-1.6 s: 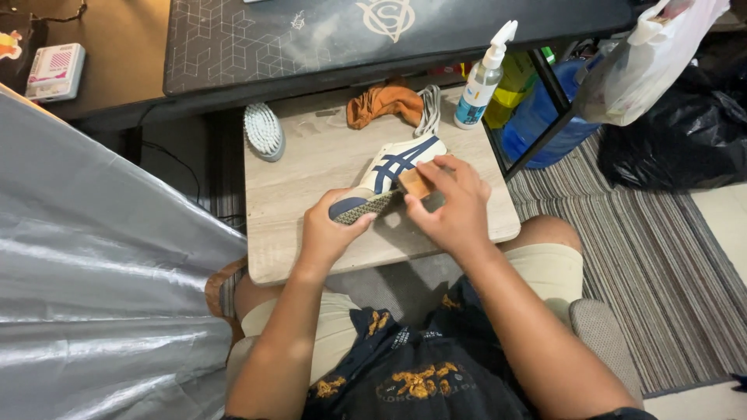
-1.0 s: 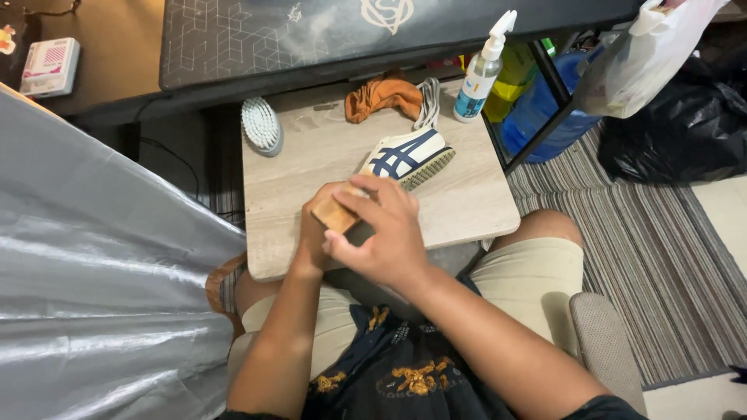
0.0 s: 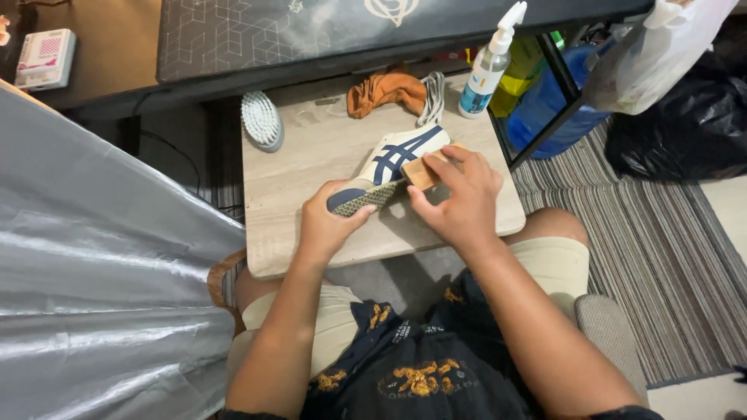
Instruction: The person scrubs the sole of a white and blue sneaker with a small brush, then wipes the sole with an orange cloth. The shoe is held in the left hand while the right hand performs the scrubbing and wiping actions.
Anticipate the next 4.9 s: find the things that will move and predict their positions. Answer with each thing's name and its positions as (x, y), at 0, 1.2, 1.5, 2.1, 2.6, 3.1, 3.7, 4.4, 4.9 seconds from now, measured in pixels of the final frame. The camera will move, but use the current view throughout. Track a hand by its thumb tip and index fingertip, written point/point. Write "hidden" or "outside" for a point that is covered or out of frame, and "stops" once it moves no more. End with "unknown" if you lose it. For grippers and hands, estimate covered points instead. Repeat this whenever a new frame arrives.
white and blue sneaker: (386, 171) (388, 164) (384, 170) (385, 167) (388, 165) (387, 162) (383, 171) (395, 158) (386, 170)
small wooden brush: (425, 171) (382, 190) (416, 177) (403, 191) (381, 206) (386, 197) (431, 177) (363, 212) (417, 190)
right hand: (411, 190)/(425, 161) (371, 212)/(382, 180) (402, 193)/(415, 165) (391, 196)/(406, 169) (367, 212)/(380, 180) (370, 207)/(380, 176) (415, 179)/(429, 153) (352, 212)/(361, 178) (403, 199)/(412, 172)

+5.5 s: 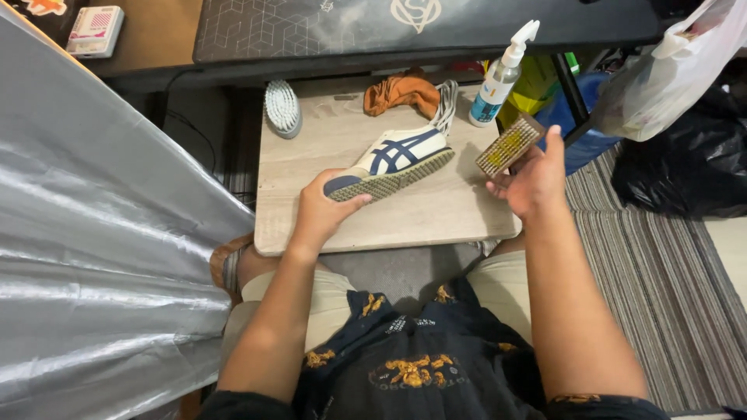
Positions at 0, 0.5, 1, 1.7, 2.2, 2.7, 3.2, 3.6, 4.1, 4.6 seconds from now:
white and blue sneaker: (390, 165) (361, 168) (361, 165) (357, 164) (358, 165) (339, 151) (316, 140) (286, 137) (269, 109) (313, 111)
small wooden brush: (509, 147) (473, 157) (465, 149) stops
orange cloth: (400, 93) (400, 93) (400, 93) (381, 94) (371, 82) (464, 174) (423, 175) (369, 159) (302, 216) hidden
left hand: (374, 200)/(351, 171) (346, 202)/(322, 175) (345, 201)/(322, 176) (341, 204)/(324, 180) (340, 204)/(322, 182) (323, 185)/(297, 173) (292, 176)/(269, 169) (265, 175)/(240, 164) (242, 171)/(191, 137) (271, 180)/(227, 137)
right hand: (558, 123)/(516, 143) (464, 176)/(471, 163) (476, 166)/(492, 156) (410, 96)/(392, 89) (391, 87)/(373, 70) (466, 176)/(473, 159) (414, 196)/(422, 162) (385, 177)/(369, 155) (264, 237)/(256, 240) (304, 214)/(301, 214)

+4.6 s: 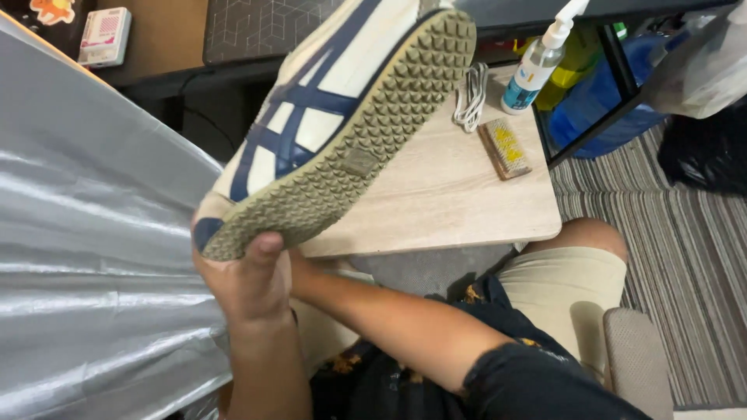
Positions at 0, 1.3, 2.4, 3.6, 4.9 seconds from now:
white and blue sneaker: (333, 131) (390, 185) (393, 187) (396, 186) (402, 183)
orange cloth: hidden (474, 188) (448, 181) (418, 198) (370, 225)
left hand: (290, 216)/(239, 166) (374, 232)/(356, 197) (378, 230)/(360, 201) stops
right hand: (327, 221)/(324, 222) (477, 162)/(472, 162) (446, 178)/(448, 170) (424, 206)/(422, 190) (370, 231)/(371, 217)

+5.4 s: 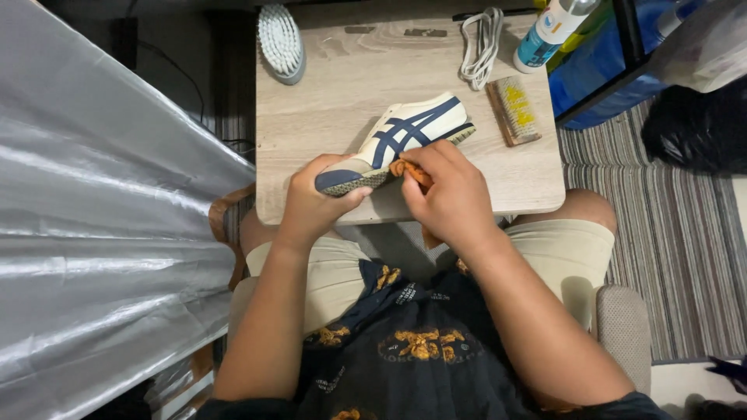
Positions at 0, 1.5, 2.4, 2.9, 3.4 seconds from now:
orange cloth: (413, 175) (419, 173) (402, 173) (428, 156) (423, 161)
right hand: (408, 174)/(402, 157) (409, 169)/(403, 161) (399, 171)/(394, 161) (428, 157)/(426, 148) (419, 161)/(416, 150)

